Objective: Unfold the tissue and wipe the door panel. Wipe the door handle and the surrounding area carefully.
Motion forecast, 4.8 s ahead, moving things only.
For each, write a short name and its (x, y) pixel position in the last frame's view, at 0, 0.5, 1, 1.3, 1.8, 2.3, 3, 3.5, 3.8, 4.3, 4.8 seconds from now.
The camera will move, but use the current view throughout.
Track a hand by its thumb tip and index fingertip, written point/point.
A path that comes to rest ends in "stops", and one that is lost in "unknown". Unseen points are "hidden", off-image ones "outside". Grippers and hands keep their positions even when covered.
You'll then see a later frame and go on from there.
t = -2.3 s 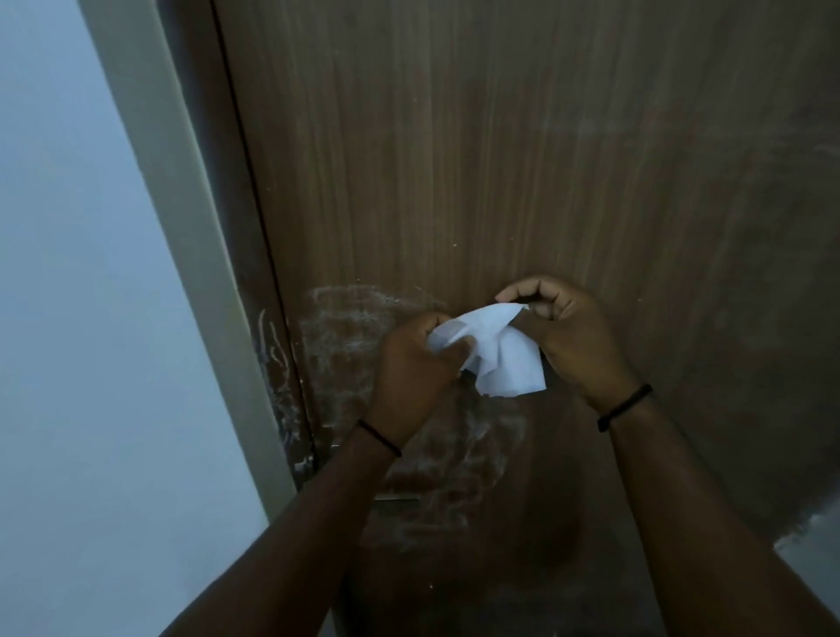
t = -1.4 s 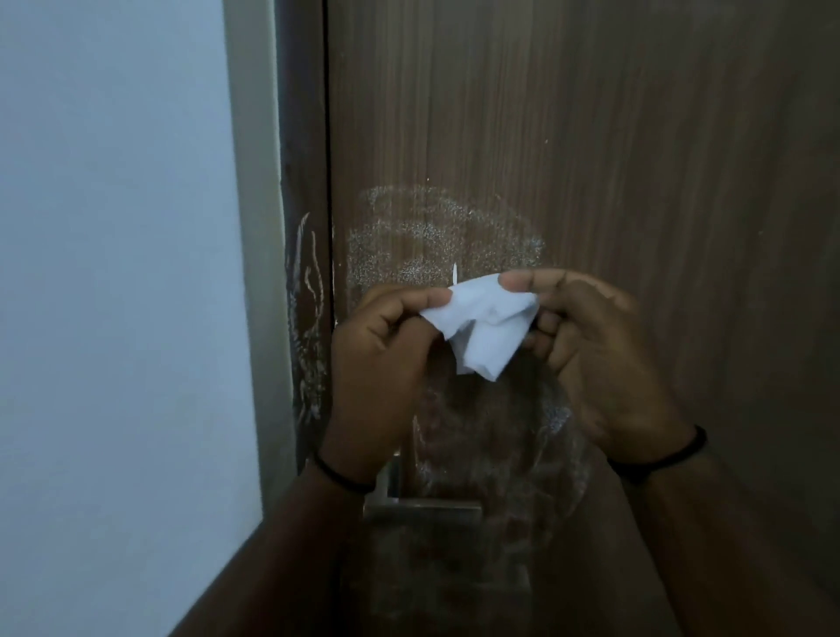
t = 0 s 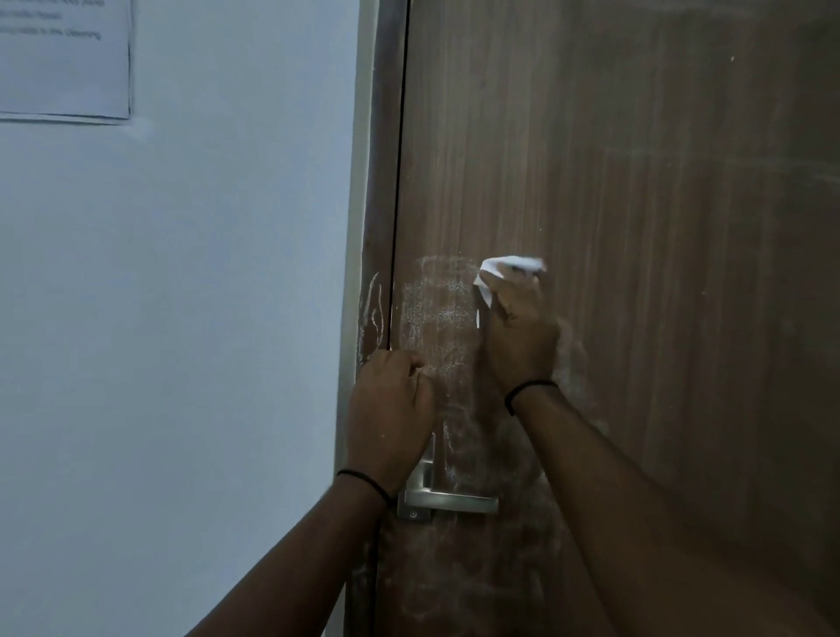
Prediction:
white tissue: (505, 272) (434, 286) (440, 272) (511, 256) (460, 350) (432, 441) (416, 450) (412, 431) (430, 446) (427, 454) (458, 468)
left hand: (419, 372)/(424, 366) (389, 369)/(396, 359) (420, 375)/(419, 337) (414, 377)/(415, 335) (386, 396)/(392, 378) (388, 467)/(398, 462) (389, 484)/(402, 494) (384, 485)/(398, 485) (379, 480)/(396, 475) (387, 476)/(400, 454) (407, 459)/(411, 431)
right hand: (494, 291)/(489, 272) (417, 337)/(417, 289) (427, 322)/(426, 276) (484, 303)/(491, 255) (465, 358)/(458, 352) (431, 438)/(416, 428) (419, 452)/(405, 450) (432, 435)/(423, 452) (433, 427)/(430, 432) (434, 450)/(427, 460) (454, 497)/(441, 498)

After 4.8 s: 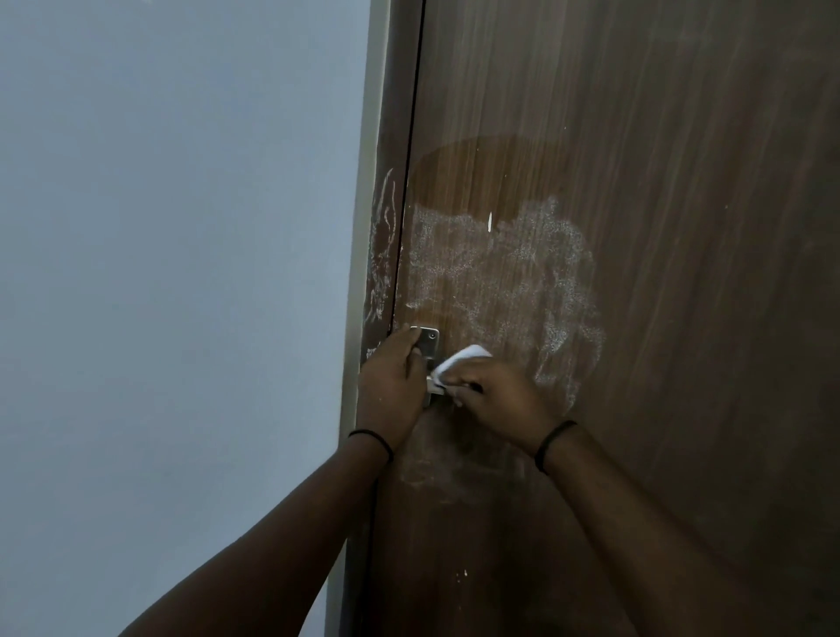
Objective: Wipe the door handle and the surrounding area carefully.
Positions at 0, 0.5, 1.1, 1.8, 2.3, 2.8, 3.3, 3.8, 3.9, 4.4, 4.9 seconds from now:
white tissue: (458, 361) (446, 371) (458, 376) (418, 393) (411, 397) (426, 394) (412, 412) (401, 399) (401, 381) (405, 357) (418, 336)
left hand: (411, 350)/(417, 327) (400, 329)/(425, 332) (398, 353)/(416, 370) (393, 376)/(409, 371) (403, 396)/(408, 403) (412, 402)/(407, 403) (405, 405)/(409, 413) (392, 394)/(396, 385) (387, 376)/(395, 366) (404, 352)/(408, 349) (412, 327)/(413, 318)
right hand: (452, 385)/(441, 385) (454, 411)/(437, 391) (459, 405)/(441, 388) (426, 391)/(437, 390) (405, 402)/(411, 413) (438, 370)/(439, 385) (406, 423)/(404, 422) (419, 431)/(406, 443) (425, 429)/(415, 448) (426, 434)/(413, 449) (449, 389)/(436, 391)

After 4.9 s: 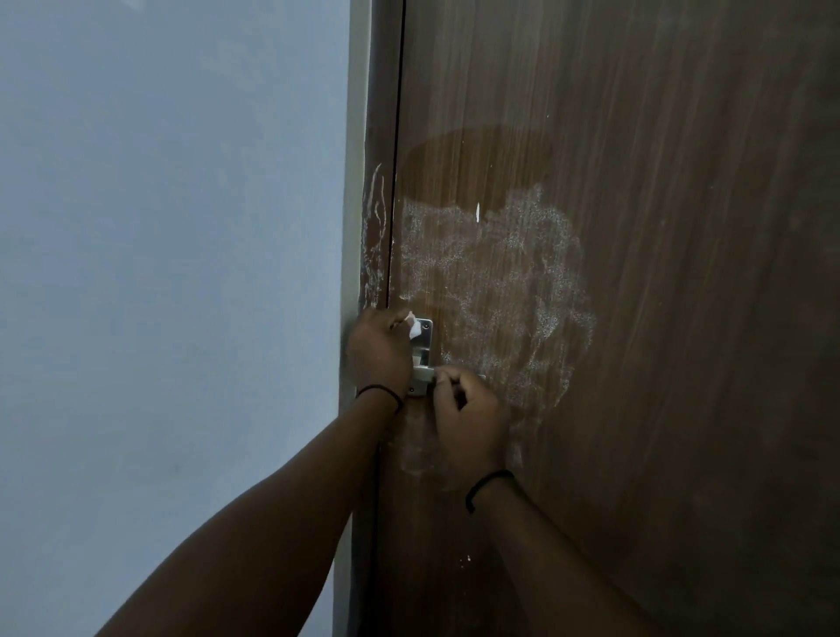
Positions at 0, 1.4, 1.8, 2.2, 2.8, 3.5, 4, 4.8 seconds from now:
white tissue: (412, 326) (422, 343) (405, 358) (416, 366) (433, 395) (454, 393) (435, 396) (419, 371)
left hand: (406, 317)/(407, 309) (396, 342)/(411, 344) (373, 328)/(398, 343) (372, 331)/(396, 344) (384, 338)/(398, 345) (392, 352)/(406, 355) (410, 383)/(418, 391) (397, 389)/(408, 393)
right hand: (443, 376)/(430, 378) (426, 349)/(427, 350) (417, 363)/(405, 355) (431, 362)/(421, 365) (421, 359)/(427, 377) (463, 393)/(455, 388) (451, 390)/(443, 389) (437, 383)/(435, 359)

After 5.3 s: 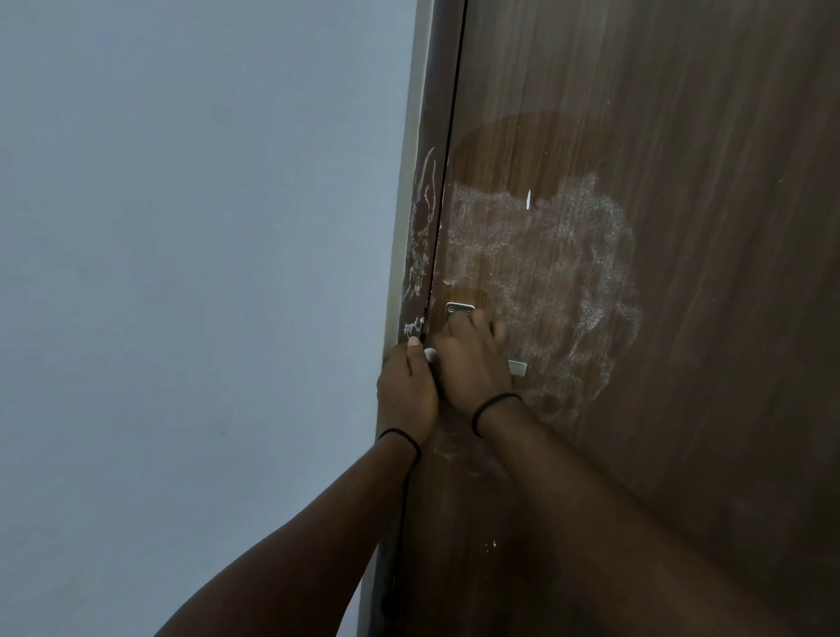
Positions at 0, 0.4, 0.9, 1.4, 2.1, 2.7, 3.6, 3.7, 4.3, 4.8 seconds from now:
white tissue: (432, 355) (480, 356) (438, 345) (447, 362) (441, 372) (454, 295) (480, 309) (477, 333) (486, 387) (462, 389)
left hand: (410, 338)/(437, 352) (430, 353)/(440, 357) (425, 342)/(435, 336) (427, 345)/(436, 352) (426, 351)/(428, 370) (444, 290)/(438, 292) (418, 339)/(432, 344) (419, 341)/(434, 345) (434, 361)/(442, 361) (429, 372)/(441, 374)
right hand: (433, 346)/(440, 354) (493, 366)/(485, 357) (437, 341)/(435, 346) (476, 348)/(464, 343) (477, 356)/(465, 351) (460, 307)/(448, 296) (477, 307)/(484, 320) (472, 331)/(483, 339) (484, 394)/(487, 388) (459, 380)/(465, 390)

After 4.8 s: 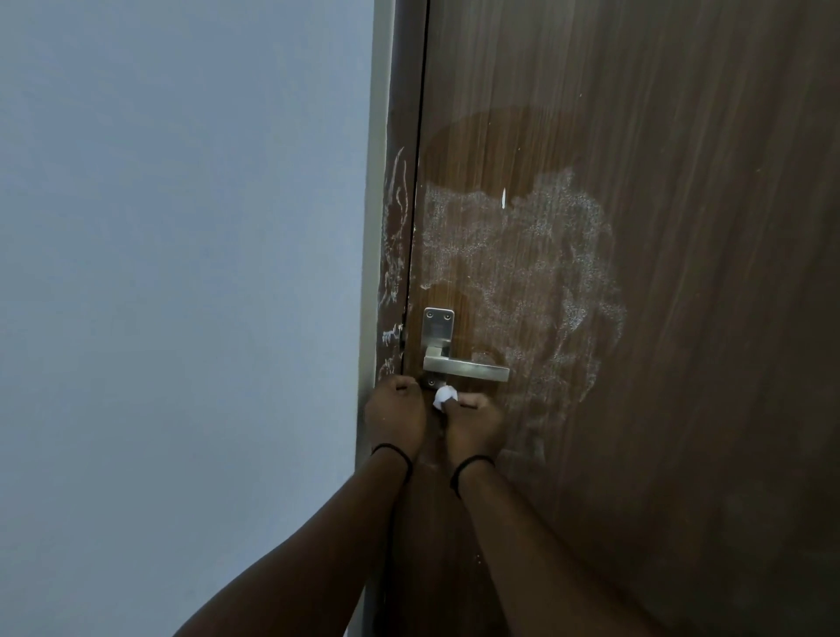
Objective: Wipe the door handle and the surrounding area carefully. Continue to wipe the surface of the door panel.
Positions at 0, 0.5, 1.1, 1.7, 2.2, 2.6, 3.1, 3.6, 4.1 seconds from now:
white tissue: (445, 397) (421, 392) (412, 387) (424, 314) (468, 324) (519, 255) (544, 170) (469, 184) (437, 207)
left hand: (409, 381)/(422, 382) (425, 386)/(422, 387) (407, 381)/(411, 381) (412, 309)/(420, 309) (454, 319)/(458, 317) (447, 308)/(461, 290) (469, 332)/(453, 293) (462, 338)/(448, 299) (459, 336)/(453, 300)
right hand: (442, 388)/(448, 398) (419, 404)/(422, 402) (424, 408)/(416, 396) (465, 369)/(455, 373) (482, 321)/(475, 308) (527, 255)/(525, 242) (514, 229)/(538, 179) (457, 242)/(463, 192) (432, 262)/(432, 212)

